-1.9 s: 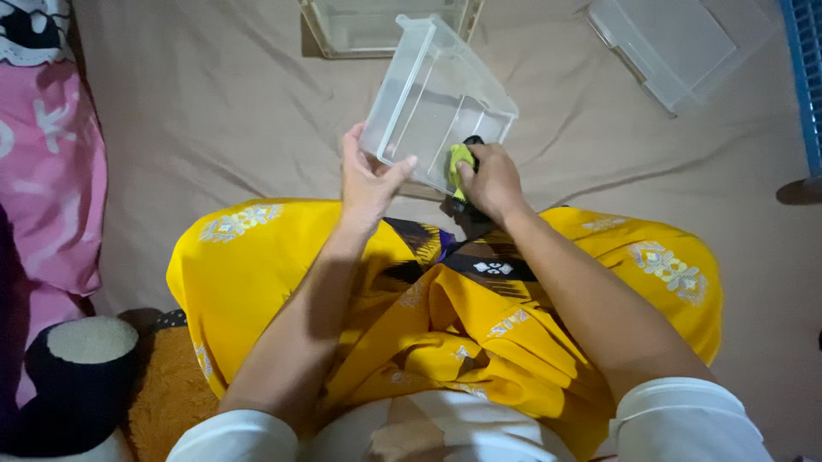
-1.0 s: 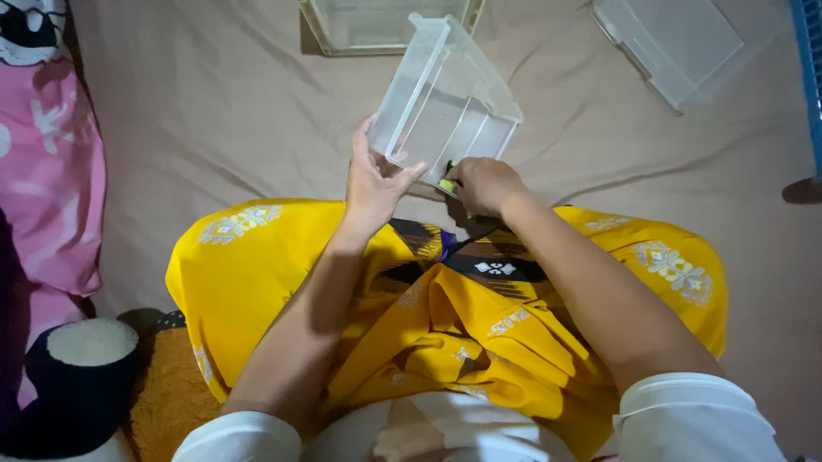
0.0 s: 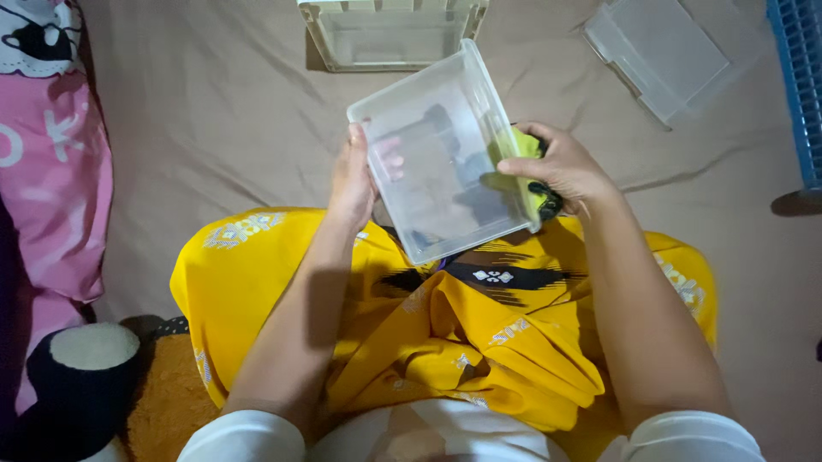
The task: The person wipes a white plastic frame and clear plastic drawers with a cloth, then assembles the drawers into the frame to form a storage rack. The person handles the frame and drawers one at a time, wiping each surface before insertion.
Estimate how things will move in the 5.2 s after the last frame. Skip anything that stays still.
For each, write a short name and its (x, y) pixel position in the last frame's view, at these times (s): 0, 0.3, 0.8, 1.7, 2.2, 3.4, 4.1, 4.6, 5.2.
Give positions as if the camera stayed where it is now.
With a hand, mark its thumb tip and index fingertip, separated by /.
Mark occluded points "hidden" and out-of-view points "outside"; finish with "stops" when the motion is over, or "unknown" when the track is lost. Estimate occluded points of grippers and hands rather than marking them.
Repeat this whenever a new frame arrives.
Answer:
clear plastic drawer: (444, 154) (491, 134) (465, 130) (481, 152) (479, 148) (482, 148) (478, 144) stops
yellow-green and black cloth: (529, 169) (549, 176) (529, 160) (496, 133) (470, 137) (457, 126) (470, 148) (478, 160) (541, 107)
left hand: (354, 127)/(367, 117) (454, 204)/(440, 162) (444, 189)/(455, 170) (385, 155)/(410, 181) (371, 154)/(409, 181) (385, 151)/(409, 174) (393, 149)/(403, 166) (406, 154)/(409, 157) (410, 160)/(418, 162)
right hand: (499, 167)/(502, 136) (524, 146)/(540, 142) (524, 142)/(536, 129) (485, 158)/(489, 119) (460, 163)/(453, 131) (452, 146)/(443, 131) (465, 172)/(464, 146) (474, 182)/(474, 155) (535, 127)/(544, 101)

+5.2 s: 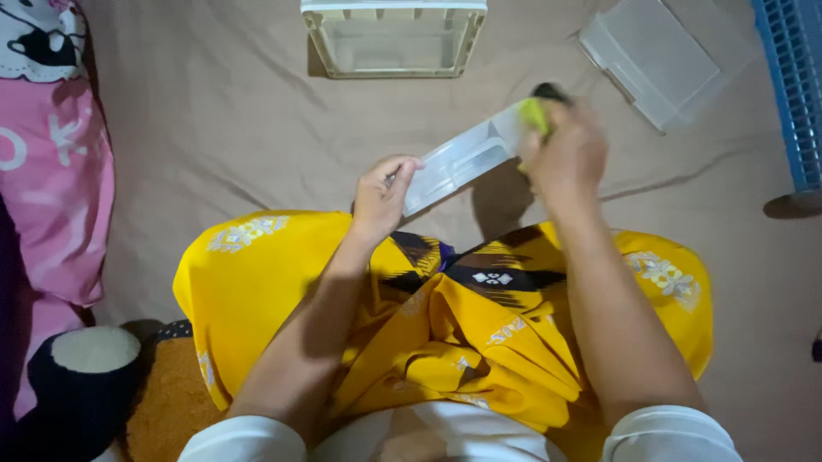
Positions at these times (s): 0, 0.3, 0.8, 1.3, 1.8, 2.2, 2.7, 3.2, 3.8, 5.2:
clear plastic drawer: (475, 154) (496, 143) (471, 142) (468, 152) (467, 150) (459, 144) (458, 149) (462, 151) (462, 139) (461, 148)
yellow-green and black cloth: (539, 113) (607, 124) (446, 168) (509, 140) (514, 129) (439, 191) (501, 122) (466, 142) (528, 137) (521, 122)
left hand: (411, 165)/(419, 167) (408, 156)/(418, 164) (425, 199)/(405, 133) (443, 207)/(418, 162) (435, 202)/(415, 162) (421, 201)/(406, 156) (433, 200)/(411, 157) (433, 201)/(413, 160) (421, 185)/(398, 131) (426, 195)/(397, 171)
right hand: (533, 133)/(543, 107) (614, 97)/(610, 85) (439, 183)/(444, 151) (493, 163)/(496, 123) (497, 151)/(505, 115) (439, 213)/(429, 187) (496, 145)/(495, 123) (466, 168)/(465, 151) (507, 145)/(524, 109) (505, 138)/(518, 113)

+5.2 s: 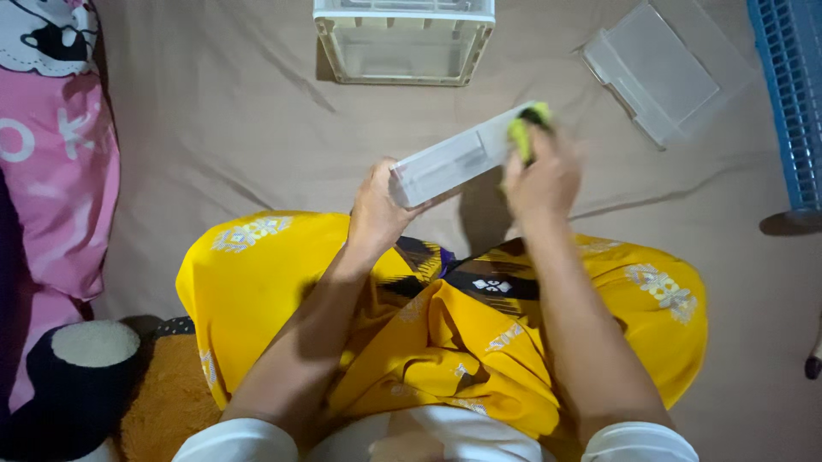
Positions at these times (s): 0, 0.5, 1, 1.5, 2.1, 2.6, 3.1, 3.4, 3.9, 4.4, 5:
clear plastic drawer: (467, 154) (464, 154) (465, 153) (456, 146) (471, 147) (470, 146) (441, 141) (430, 144) (471, 170) (475, 173) (477, 175)
yellow-green and black cloth: (528, 130) (511, 135) (444, 162) (533, 151) (429, 199) (432, 184) (556, 163) (511, 173) (487, 151) (470, 145) (476, 134)
left hand: (431, 200)/(403, 175) (426, 200)/(398, 173) (419, 196)/(397, 169) (426, 194)/(391, 139) (422, 201)/(401, 150) (423, 199)/(404, 158) (412, 173)/(396, 154) (410, 173)/(345, 142) (426, 189)/(401, 156) (401, 162)/(409, 159) (406, 162)/(411, 157)
right hand: (512, 146)/(526, 121) (504, 161)/(513, 145) (441, 185)/(440, 161) (534, 131)/(542, 113) (428, 222)/(420, 197) (435, 201)/(431, 177) (561, 144)/(560, 132) (510, 148)/(511, 140) (479, 152)/(510, 109) (466, 154)/(469, 121) (473, 152)/(478, 117)

